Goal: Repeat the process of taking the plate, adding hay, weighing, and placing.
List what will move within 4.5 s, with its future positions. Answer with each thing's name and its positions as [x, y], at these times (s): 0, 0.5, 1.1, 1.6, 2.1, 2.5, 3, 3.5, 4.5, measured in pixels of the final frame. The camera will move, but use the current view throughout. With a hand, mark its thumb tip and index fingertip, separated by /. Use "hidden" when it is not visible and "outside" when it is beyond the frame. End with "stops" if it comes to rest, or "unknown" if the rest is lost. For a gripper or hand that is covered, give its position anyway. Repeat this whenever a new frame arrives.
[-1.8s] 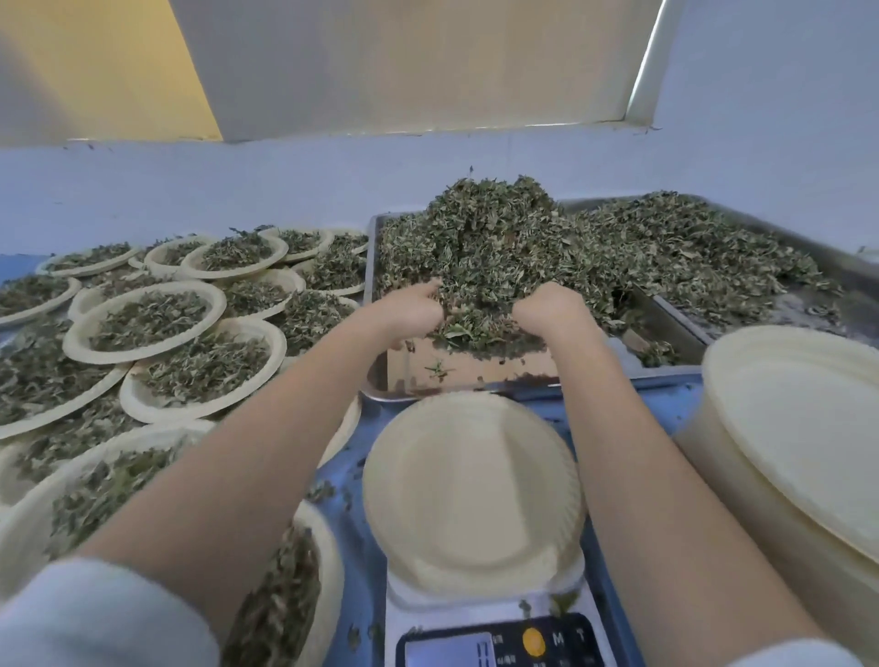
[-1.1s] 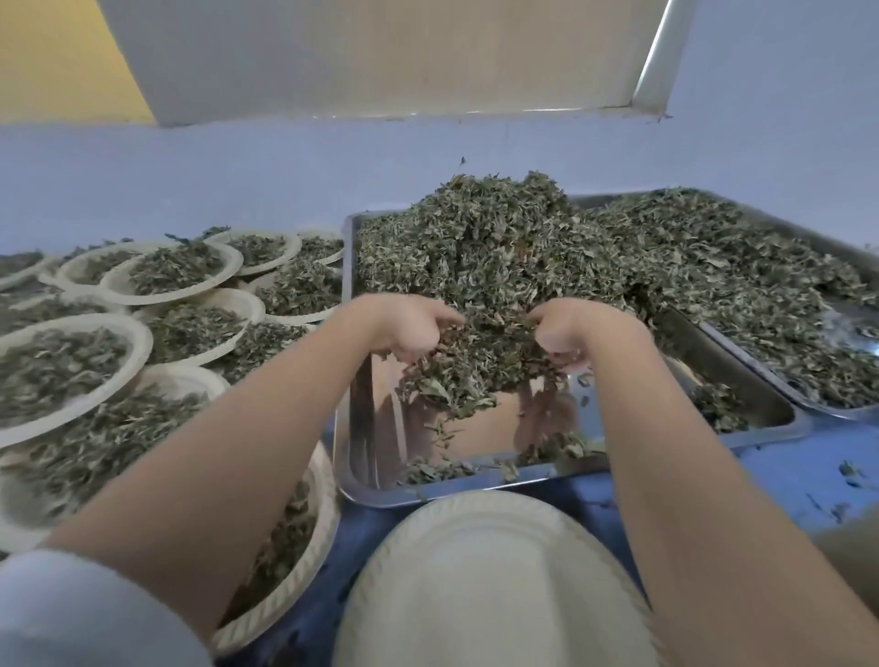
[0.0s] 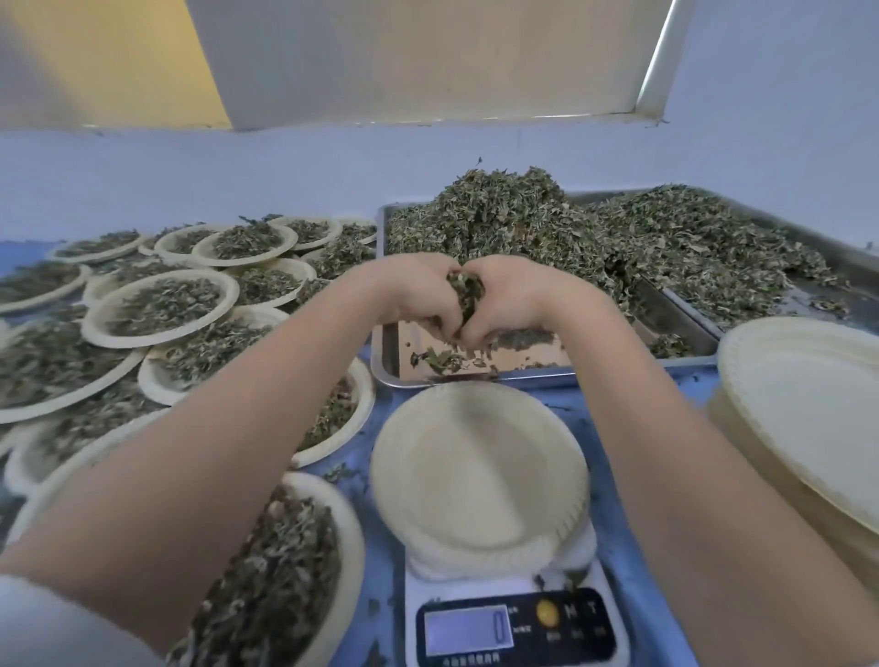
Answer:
handful of dried hay: [466, 294] [485, 473] stops
small bunch of dried hay: hidden hidden hidden [451, 316] [448, 318] [466, 322] [463, 357] [445, 354] [488, 472]
left hand: [449, 337]/[473, 314] [447, 486]/[467, 345] [447, 362]/[460, 288] [427, 326]/[421, 302] [414, 319]/[428, 315] [432, 312]/[449, 315] [413, 347]/[452, 325] [420, 379]/[430, 368] [405, 404]/[461, 348]
right hand: [467, 346]/[458, 320] [500, 498]/[458, 371] [471, 327]/[483, 288] [454, 308]/[473, 294] [458, 297]/[431, 310] [481, 303]/[450, 318] [503, 330]/[489, 334] [465, 379]/[449, 377] [555, 412]/[457, 367]

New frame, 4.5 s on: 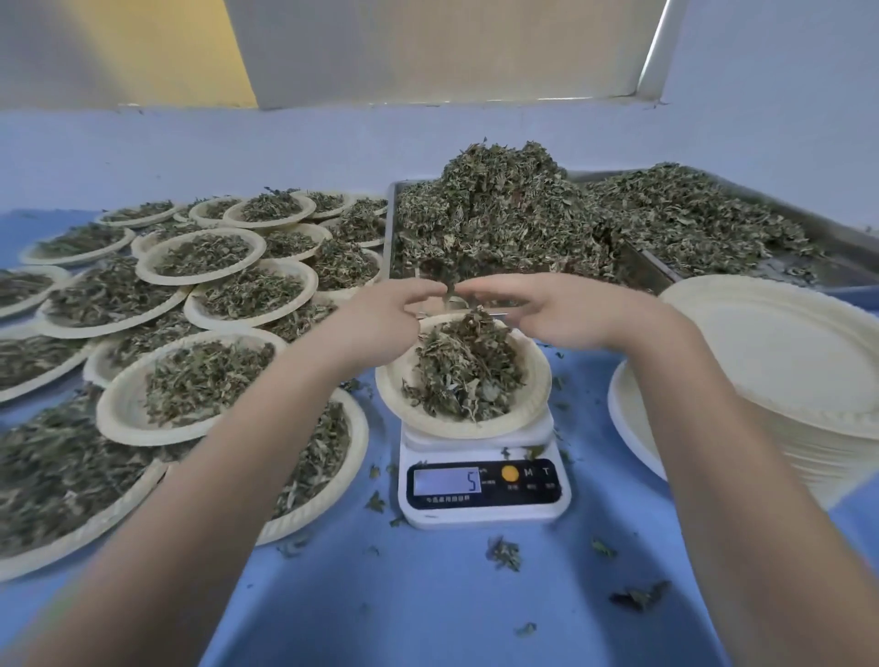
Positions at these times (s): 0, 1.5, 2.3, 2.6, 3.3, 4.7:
pinch of dried hay: hidden hidden [514, 266] [534, 273] [511, 296] [463, 345]
left hand: [404, 314]/[451, 275] [396, 335]/[370, 306] [393, 326]/[364, 293] [398, 310]/[373, 280] [387, 288]/[367, 262] [384, 303]/[366, 287]
right hand: [525, 324]/[446, 286] [535, 315]/[536, 295] [501, 270]/[506, 252] [525, 257]/[535, 248] [468, 284]/[482, 277] [429, 261]/[441, 296]

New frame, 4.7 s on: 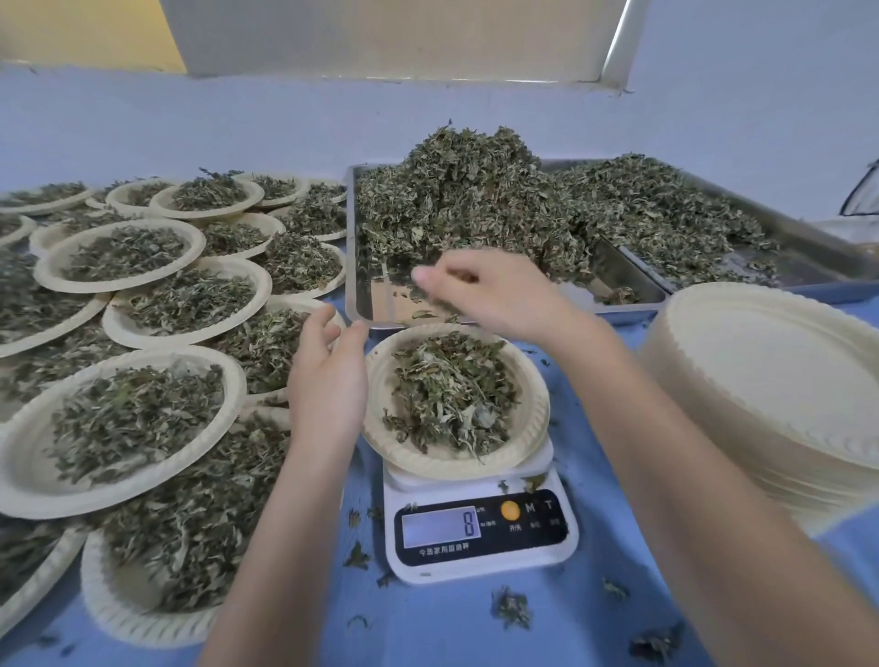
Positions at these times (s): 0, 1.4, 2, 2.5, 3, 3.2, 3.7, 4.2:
tuft of dried hay: hidden [436, 363] [456, 300] [457, 310] [476, 318] [484, 309] [488, 307] [483, 295]
left hand: [355, 316]/[333, 295] [348, 322]/[343, 307] [351, 325]/[350, 309] [355, 329]/[356, 313] [361, 330]/[364, 314] [365, 331]/[366, 314] [367, 332]/[368, 314] [360, 332]/[363, 315]
right hand: [409, 268]/[424, 308] [417, 368]/[410, 337] [458, 275]/[451, 259] [462, 286]/[456, 268] [462, 285]/[459, 268] [472, 275]/[472, 261] [476, 271]/[475, 257] [469, 287]/[473, 263]

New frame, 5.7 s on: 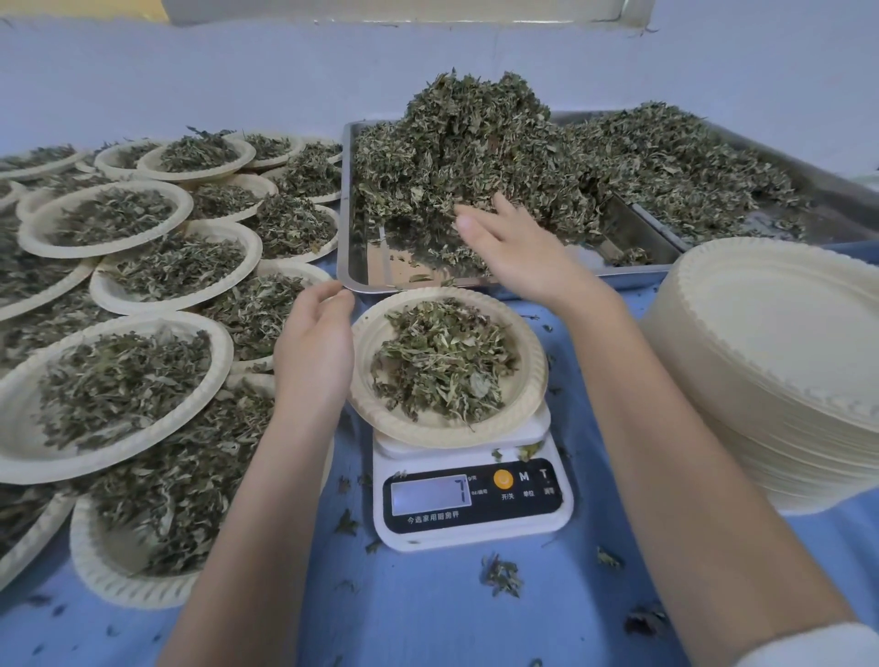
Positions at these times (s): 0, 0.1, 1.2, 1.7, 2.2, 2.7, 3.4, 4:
cream paper plate: [448, 366] [448, 366] [248, 309] [10, 270] [65, 313] [42, 308] [62, 309] [62, 309]
cream paper plate: [786, 325] [786, 325] hidden hidden hidden hidden [795, 331] [743, 302]
handful of dried hay: [444, 362] [444, 362] [253, 305] [5, 264] [62, 310] [43, 303] [63, 306] [63, 306]
left hand: [350, 291]/[355, 274] [350, 289]/[356, 271] [124, 318]/[91, 253] outside outside outside [673, 199]/[710, 152] [703, 234]/[716, 206]
right hand: [457, 218]/[451, 206] [476, 226]/[466, 216] [333, 209]/[331, 215] [104, 230]/[122, 200] [121, 267]/[133, 252] [94, 239]/[109, 206] [705, 186]/[666, 156] [873, 246]/[846, 216]

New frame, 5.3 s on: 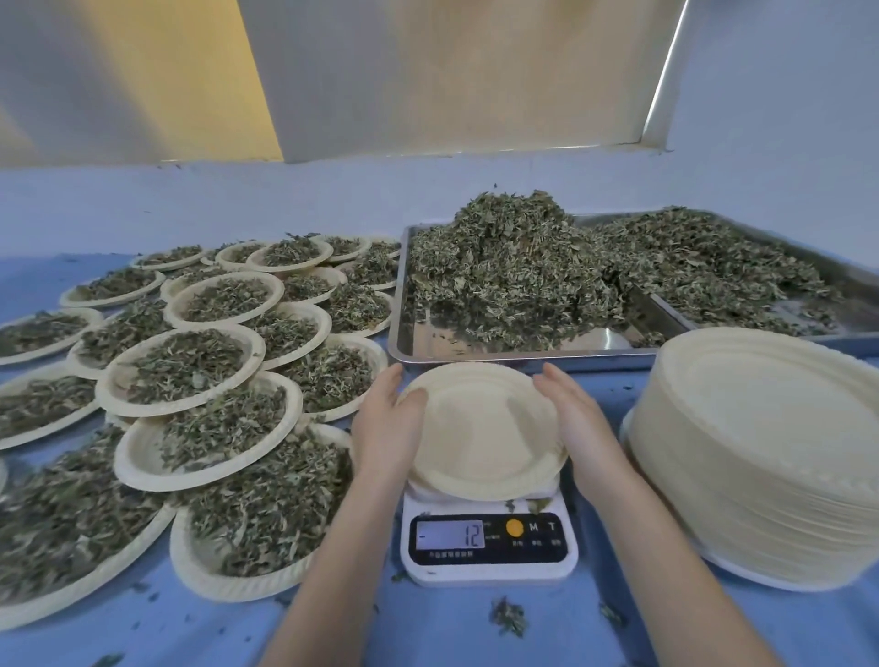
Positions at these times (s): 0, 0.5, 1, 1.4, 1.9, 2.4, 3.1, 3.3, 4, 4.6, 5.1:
handful of dried hay: hidden hidden hidden [519, 204] [510, 203] [516, 166] [483, 258] [467, 406] [472, 430] stops
tuft of dried hay: hidden hidden hidden hidden hidden hidden hidden hidden hidden [474, 400] [474, 378]
left hand: [416, 387]/[402, 357] [407, 372]/[398, 340] [433, 334]/[428, 296] [437, 287]/[445, 268] [458, 257]/[454, 201] [477, 228]/[459, 169] [435, 253]/[445, 298] [414, 300]/[420, 325] [378, 356]/[384, 329] [375, 344]/[382, 317] [380, 353]/[381, 333]
right hand: [531, 377]/[538, 356] [559, 357]/[555, 341] [533, 330]/[536, 305] [526, 286]/[539, 274] [499, 237]/[512, 194] [506, 174]/[535, 152] [461, 266]/[481, 215] [437, 407]/[444, 357] [519, 349]/[517, 304] [438, 411]/[450, 355] [472, 384]/[471, 366]

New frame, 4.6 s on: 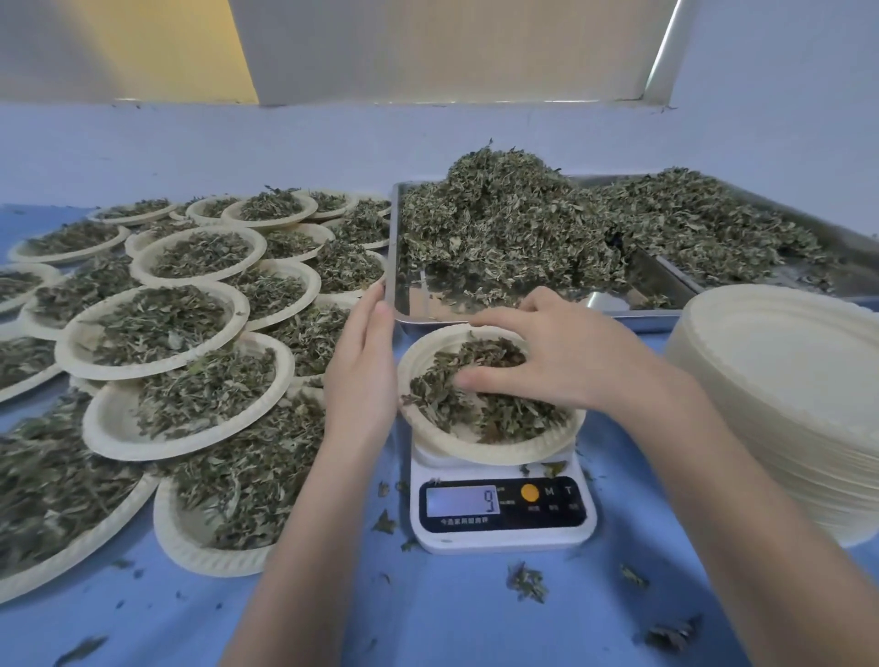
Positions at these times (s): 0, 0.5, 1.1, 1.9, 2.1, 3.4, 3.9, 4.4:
cream paper plate: [490, 392] [490, 392] [490, 392] [497, 382] [489, 370] hidden hidden [78, 187]
handful of dried hay: [483, 392] [483, 392] [483, 392] [493, 387] [490, 376] hidden hidden [74, 182]
tuft of dried hay: [488, 360] [488, 336] [528, 313] hidden hidden hidden hidden hidden
left hand: [377, 299]/[384, 271] [383, 310]/[382, 289] [388, 313]/[393, 294] [406, 336]/[393, 325] [410, 344]/[401, 313] unknown
right hand: [452, 371]/[459, 314] [486, 343]/[484, 324] [530, 301]/[529, 302] [542, 296]/[537, 294] [551, 286]/[536, 293] unknown

